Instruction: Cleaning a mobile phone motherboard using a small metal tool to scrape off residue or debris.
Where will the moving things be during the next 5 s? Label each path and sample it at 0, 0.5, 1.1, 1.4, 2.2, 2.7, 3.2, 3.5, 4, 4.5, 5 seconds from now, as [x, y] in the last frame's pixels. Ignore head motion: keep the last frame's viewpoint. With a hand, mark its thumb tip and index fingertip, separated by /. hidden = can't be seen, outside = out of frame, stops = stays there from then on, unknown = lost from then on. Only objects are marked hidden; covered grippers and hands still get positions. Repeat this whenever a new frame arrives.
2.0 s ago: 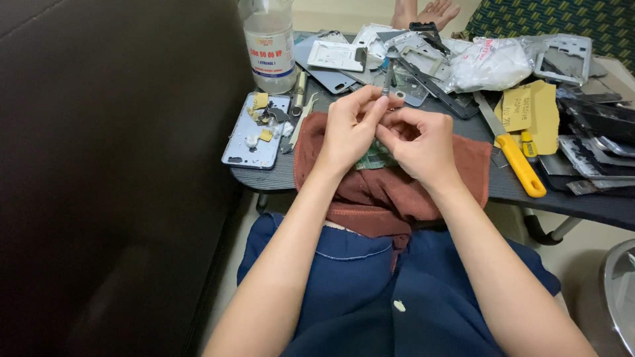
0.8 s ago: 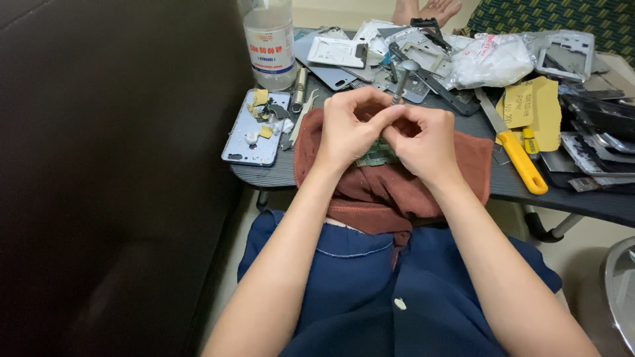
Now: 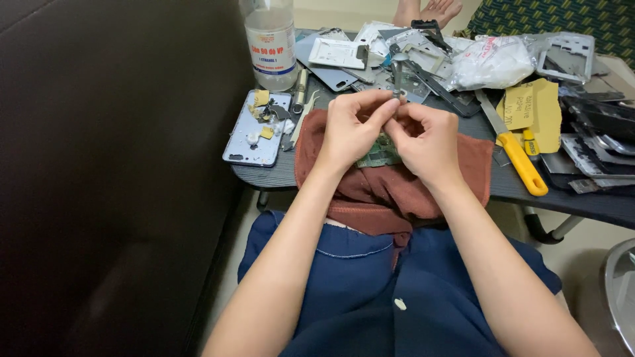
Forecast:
small gray metal screwdriver: [397, 90] [413, 105] [409, 101] [411, 100] [417, 97] [412, 98] [405, 95] [395, 104] [401, 99] [398, 101] [400, 104]
left hand: [393, 102]/[397, 98] [408, 122]/[405, 106] [407, 114]/[402, 104] [406, 110]/[402, 102] [375, 112]/[380, 116] [392, 166]/[380, 120] [393, 167]/[385, 127] stops
right hand: [391, 112]/[387, 126] [394, 113]/[397, 127] [395, 112]/[397, 131] [395, 110]/[397, 136] [391, 104]/[391, 128] [389, 103]/[396, 125] [386, 109]/[397, 132] [379, 118]/[391, 125] [386, 112]/[389, 127] [386, 116]/[388, 124] [382, 120]/[392, 128]

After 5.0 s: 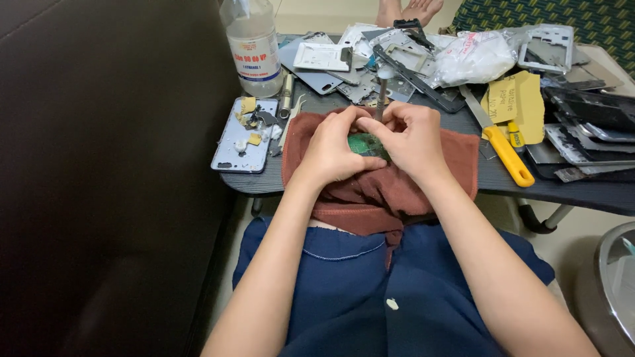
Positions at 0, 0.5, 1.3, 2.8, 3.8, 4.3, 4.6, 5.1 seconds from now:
small gray metal screwdriver: [381, 103] [384, 97] [398, 96] [404, 94] [397, 94] [408, 95] [405, 94] [403, 94]
right hand: [365, 120]/[376, 128] [364, 112]/[372, 129] [379, 104]/[378, 126] [384, 96]/[381, 113] [379, 101]/[383, 111] [388, 99]/[387, 102] [387, 99]/[386, 109] [383, 102]/[383, 114]

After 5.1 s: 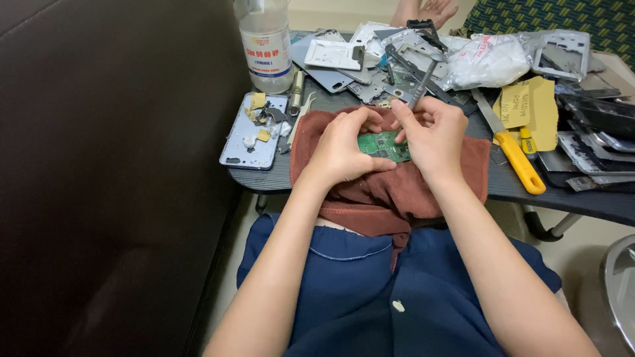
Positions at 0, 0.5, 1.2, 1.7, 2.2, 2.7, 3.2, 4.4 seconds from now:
small gray metal screwdriver: [418, 95] [418, 96] [419, 96] [418, 97] [413, 103] [429, 98] stops
right hand: [397, 102]/[397, 115] [409, 103]/[405, 113] [408, 102]/[406, 106] [401, 101]/[403, 115] [405, 104]/[401, 110] [410, 94]/[402, 119] [414, 96]/[400, 118] [418, 96]/[402, 118]

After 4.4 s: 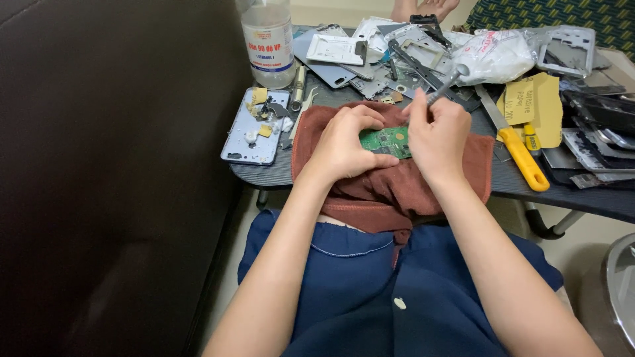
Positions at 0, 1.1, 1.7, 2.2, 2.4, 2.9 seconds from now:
green phone motherboard: [386, 143] [369, 92] [384, 94] stops
small gray metal screwdriver: [436, 95] [424, 124] [443, 125] [435, 132] stops
left hand: [392, 164]/[381, 130] [367, 59]/[388, 76] [364, 54]/[409, 85] [356, 58]/[407, 86] stops
right hand: [421, 92]/[404, 114] [402, 93]/[407, 104] [425, 91]/[416, 97] [415, 104]/[414, 100] [411, 105]/[403, 105] [415, 101]/[404, 102]

